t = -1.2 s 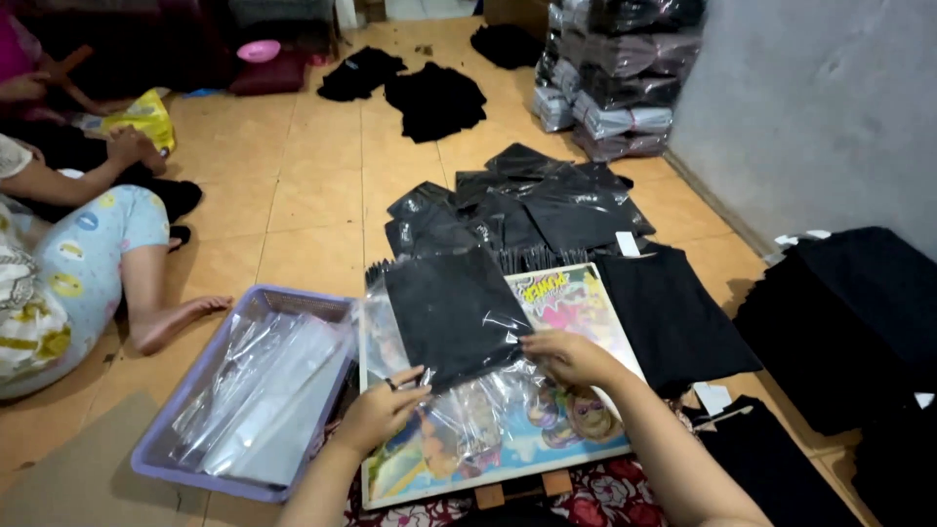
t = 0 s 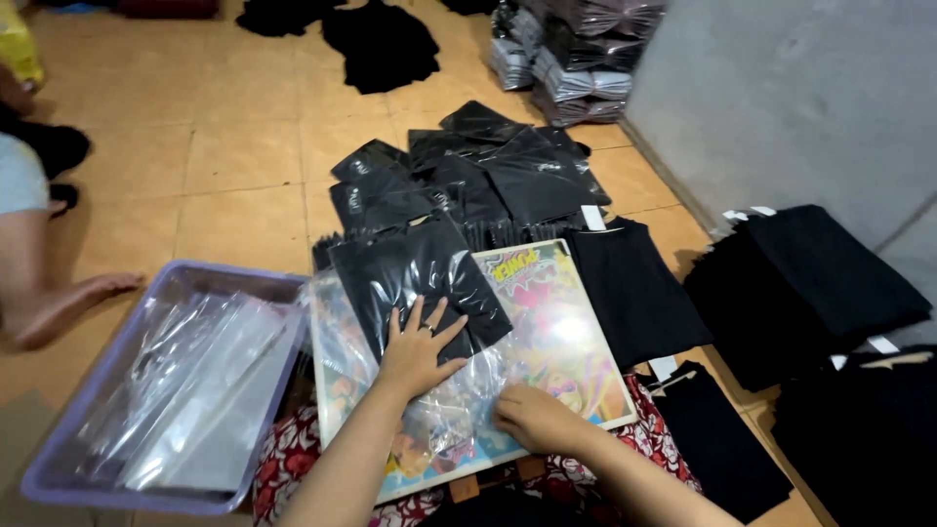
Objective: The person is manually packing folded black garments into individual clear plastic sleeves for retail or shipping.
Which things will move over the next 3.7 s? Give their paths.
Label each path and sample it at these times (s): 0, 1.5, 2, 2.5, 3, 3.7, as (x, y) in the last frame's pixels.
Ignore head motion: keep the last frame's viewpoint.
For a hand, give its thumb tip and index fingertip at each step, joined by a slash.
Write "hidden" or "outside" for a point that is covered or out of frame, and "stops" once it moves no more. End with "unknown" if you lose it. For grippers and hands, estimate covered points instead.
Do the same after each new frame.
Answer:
folded black garment in clear plastic sleeve: (419, 294) (436, 311) (440, 309) stops
left hand: (468, 362)/(467, 318) (399, 429)/(406, 418) (390, 425)/(399, 390) (386, 422)/(394, 401) (404, 415)/(399, 408) (393, 402)/(398, 408)
right hand: (498, 424)/(508, 426) (527, 368)/(528, 363) (526, 353)/(522, 352) stops

